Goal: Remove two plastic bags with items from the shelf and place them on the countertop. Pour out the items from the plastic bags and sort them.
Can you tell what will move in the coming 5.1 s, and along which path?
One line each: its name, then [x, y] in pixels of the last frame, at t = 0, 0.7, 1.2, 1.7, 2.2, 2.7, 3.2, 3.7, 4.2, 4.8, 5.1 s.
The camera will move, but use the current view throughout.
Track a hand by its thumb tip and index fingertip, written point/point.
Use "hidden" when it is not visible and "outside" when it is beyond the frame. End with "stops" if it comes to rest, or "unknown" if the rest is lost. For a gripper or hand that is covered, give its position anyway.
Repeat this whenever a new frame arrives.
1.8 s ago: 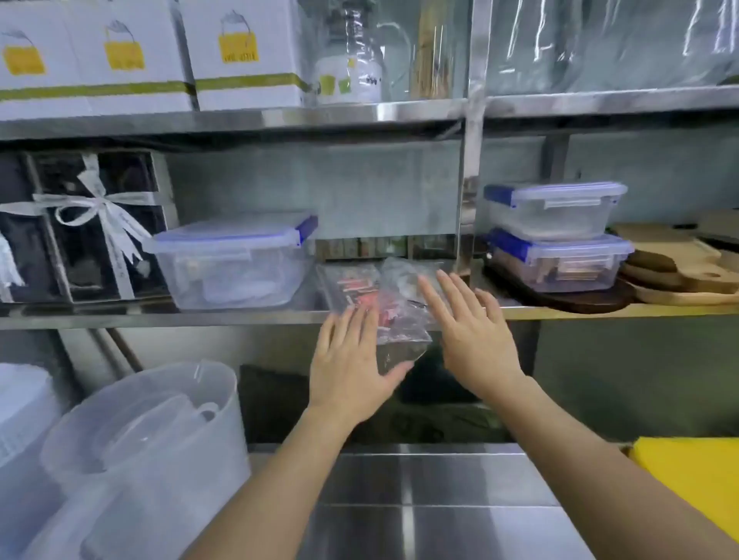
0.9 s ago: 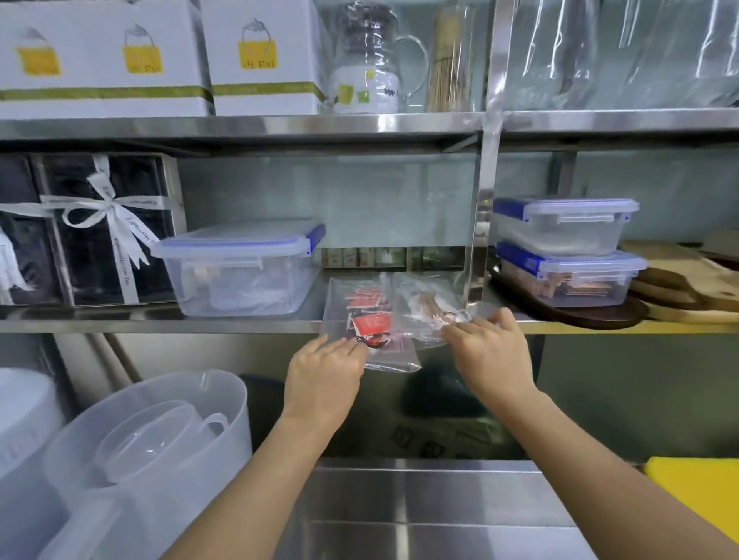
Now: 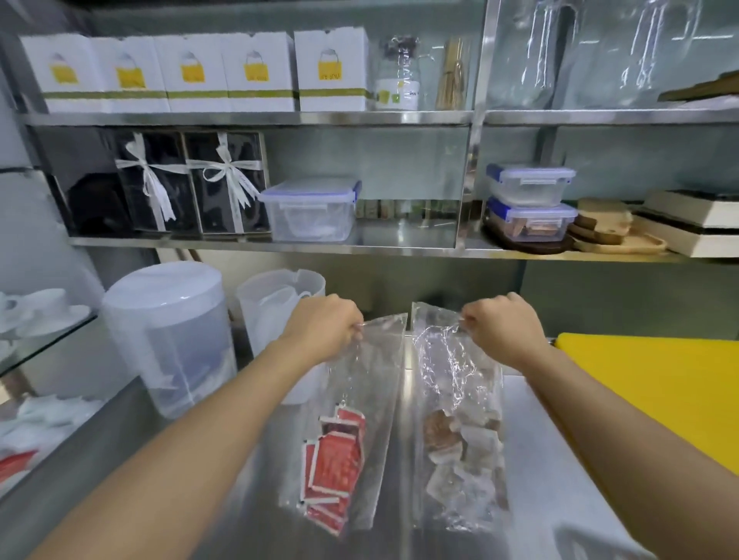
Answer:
clear plastic bag of red sachets: [344, 433] [345, 558] outside outside stops
large clear plastic bag: [458, 416] [449, 548] outside outside outside outside outside outside outside outside outside
bunch of white and brown sachets: [462, 462] [449, 520] [457, 554] [462, 556] [482, 549] outside [523, 555] [537, 559] outside outside outside
left hand: [349, 321]/[357, 329] outside outside outside outside outside outside outside outside outside outside/[653, 540]
right hand: [471, 312]/[473, 328] outside outside outside outside outside outside/[536, 557] outside/[569, 555] outside outside [693, 559]/[627, 552]

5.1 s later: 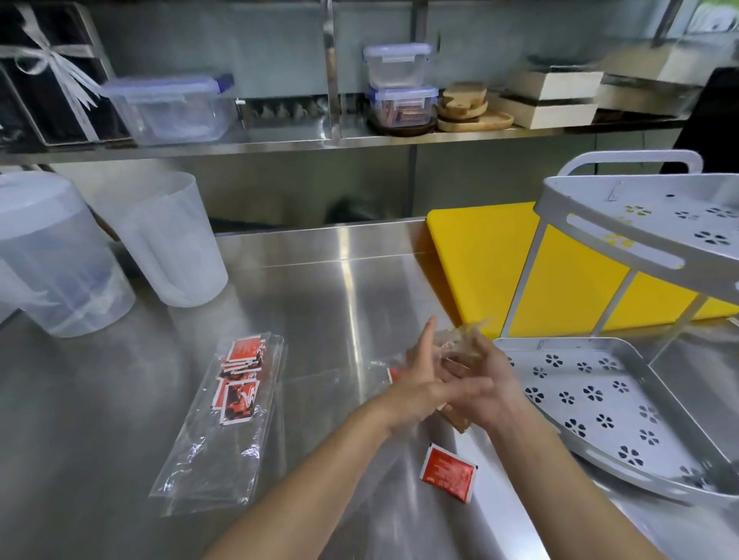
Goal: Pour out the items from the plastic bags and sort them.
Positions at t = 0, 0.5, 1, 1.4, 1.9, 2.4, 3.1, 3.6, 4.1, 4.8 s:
large clear plastic bag: [398, 381] [404, 418] [431, 378] [472, 371] [333, 311] [383, 324] [346, 357] [347, 295] [356, 248] outside
bunch of white and brown sachets: [455, 344] [401, 367] [386, 388] [444, 416] [324, 379] [417, 367] [429, 384] [400, 331] [425, 286] outside
left hand: [500, 391]/[439, 318] [382, 322]/[359, 281] [415, 331]/[348, 253] [402, 333]/[383, 345] [321, 277]/[327, 270] [391, 266]/[351, 180] [417, 282]/[397, 290] [422, 212]/[408, 222] [412, 124]/[397, 134] outside
right hand: [464, 324]/[432, 336] [377, 333]/[370, 319] [455, 313]/[410, 297] [445, 286]/[417, 256] [401, 362]/[397, 282] [413, 284]/[407, 295] [429, 310]/[431, 316] [414, 340]/[412, 324] [459, 323]/[457, 322] outside

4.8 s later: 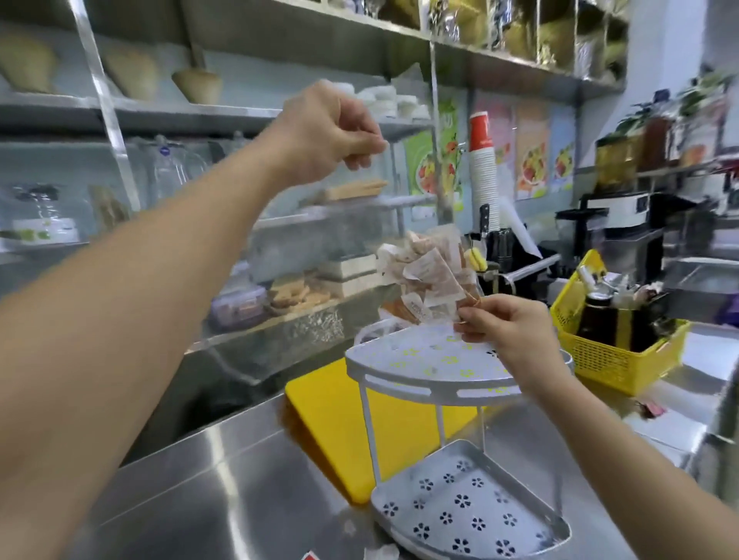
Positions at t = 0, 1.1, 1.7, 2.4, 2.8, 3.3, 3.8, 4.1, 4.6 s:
large clear plastic bag: [341, 260] [439, 307] [467, 326] [452, 331] [476, 345] [487, 354] [456, 312] [442, 330] [436, 311]
bunch of white and brown sachets: [430, 275] [492, 280] [502, 293] [475, 312] [505, 318] [500, 340] [468, 279] [458, 317] [444, 310]
left hand: [386, 144]/[384, 152] [399, 300]/[388, 289] [411, 279]/[360, 238] [419, 243]/[420, 252] [418, 302]/[401, 295] [421, 306]/[415, 302] [386, 247]/[387, 246] [373, 291]/[374, 293] [352, 251]/[363, 257]
right hand: [461, 309]/[458, 312] [536, 253]/[538, 252] [527, 225]/[526, 222] [509, 223]/[509, 230] [508, 216]/[510, 222] [524, 297]/[524, 306] [503, 229]/[502, 229] [482, 256]/[486, 257] [493, 249]/[492, 258]

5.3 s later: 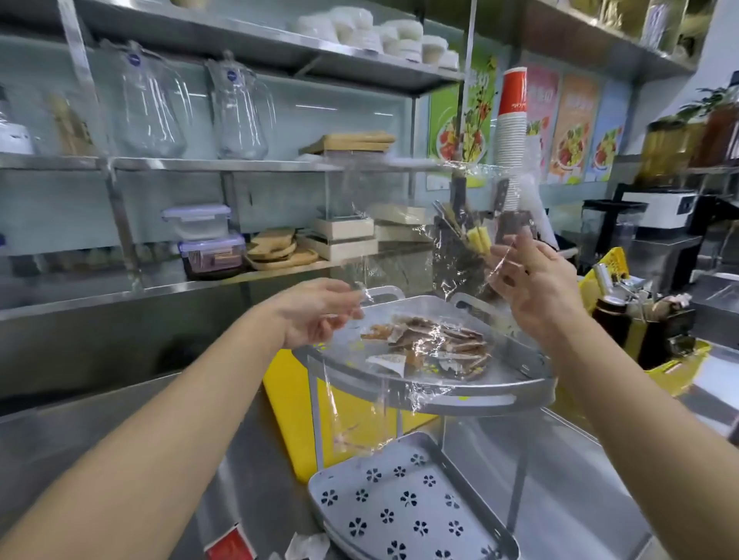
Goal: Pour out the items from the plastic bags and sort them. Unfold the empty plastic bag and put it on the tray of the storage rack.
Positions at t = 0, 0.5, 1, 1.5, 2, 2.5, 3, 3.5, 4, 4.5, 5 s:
large clear plastic bag: [416, 294] [413, 257] [407, 138] [114, 154] outside hidden hidden hidden hidden hidden hidden
bunch of white and brown sachets: [427, 345] [423, 334] [408, 345] stops
left hand: [365, 295]/[354, 292] [345, 252]/[340, 249] [314, 158]/[309, 158] outside outside unknown
right hand: [511, 231]/[501, 242] [500, 251]/[499, 253] [495, 139]/[499, 145] [284, 119]/[291, 130] outside outside outside outside outside outside outside

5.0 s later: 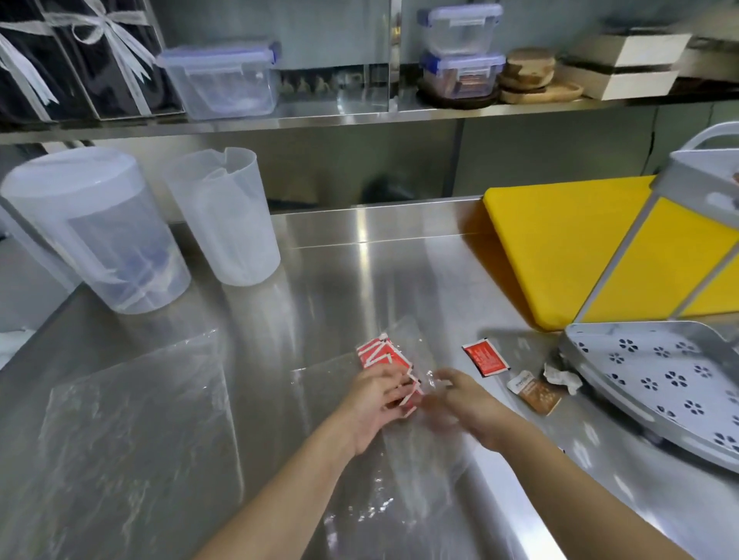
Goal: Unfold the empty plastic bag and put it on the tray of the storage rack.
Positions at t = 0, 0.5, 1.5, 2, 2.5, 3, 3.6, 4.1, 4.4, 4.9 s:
clear plastic bag of red sachets: [390, 410] [376, 418] [436, 328] [458, 324] [508, 308] [488, 298] [526, 294] [644, 325] [715, 352] [688, 411]
left hand: [403, 377]/[410, 371] [353, 415]/[301, 376] [449, 307]/[464, 204] [451, 148]/[444, 156] [494, 113]/outside [566, 185]/[549, 188] [527, 182]/[506, 186] [629, 197]/[608, 212] [724, 233]/[704, 258] [630, 359]/[657, 325]
right hand: [411, 396]/[416, 382] [414, 439]/[412, 414] [445, 268]/[451, 274] [510, 331]/[508, 310] [548, 243]/[542, 253] [606, 341]/[601, 342] [663, 268]/[647, 276] outside outside outside

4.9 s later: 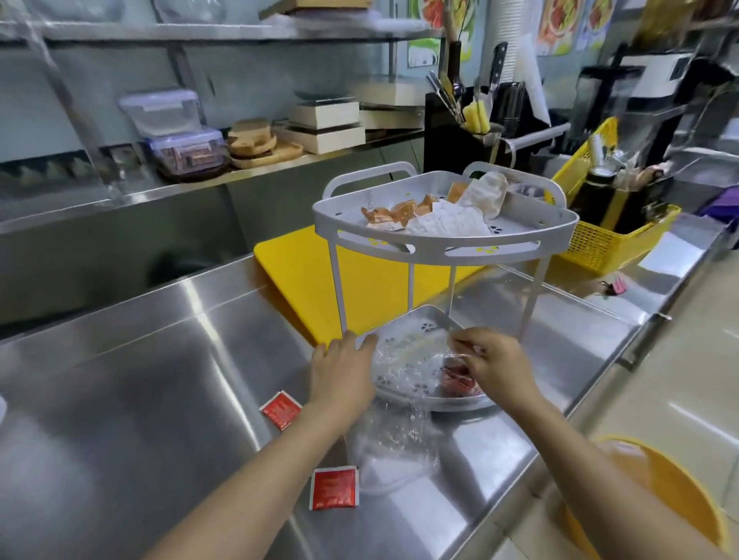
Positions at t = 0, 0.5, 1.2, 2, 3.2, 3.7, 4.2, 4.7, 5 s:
clear plastic bag of red sachets: [413, 387] [427, 367] [419, 359] [455, 360] [445, 365] [423, 362] [431, 364] [441, 326] [427, 390]
left hand: [362, 366]/[373, 329] [428, 318]/[431, 323] [360, 344]/[361, 347] [432, 351]/[441, 362] [414, 331]/[414, 335] [339, 289]/[335, 318] [371, 302]/[372, 350] [353, 292]/[358, 291] [352, 392]/[361, 385]
right hand: [455, 346]/[450, 339] [459, 380]/[466, 341] [472, 376]/[468, 381] [471, 358]/[471, 362] [480, 368]/[480, 356] [490, 380]/[472, 379] [489, 378]/[490, 381] [500, 313]/[501, 302] [498, 394]/[490, 374]

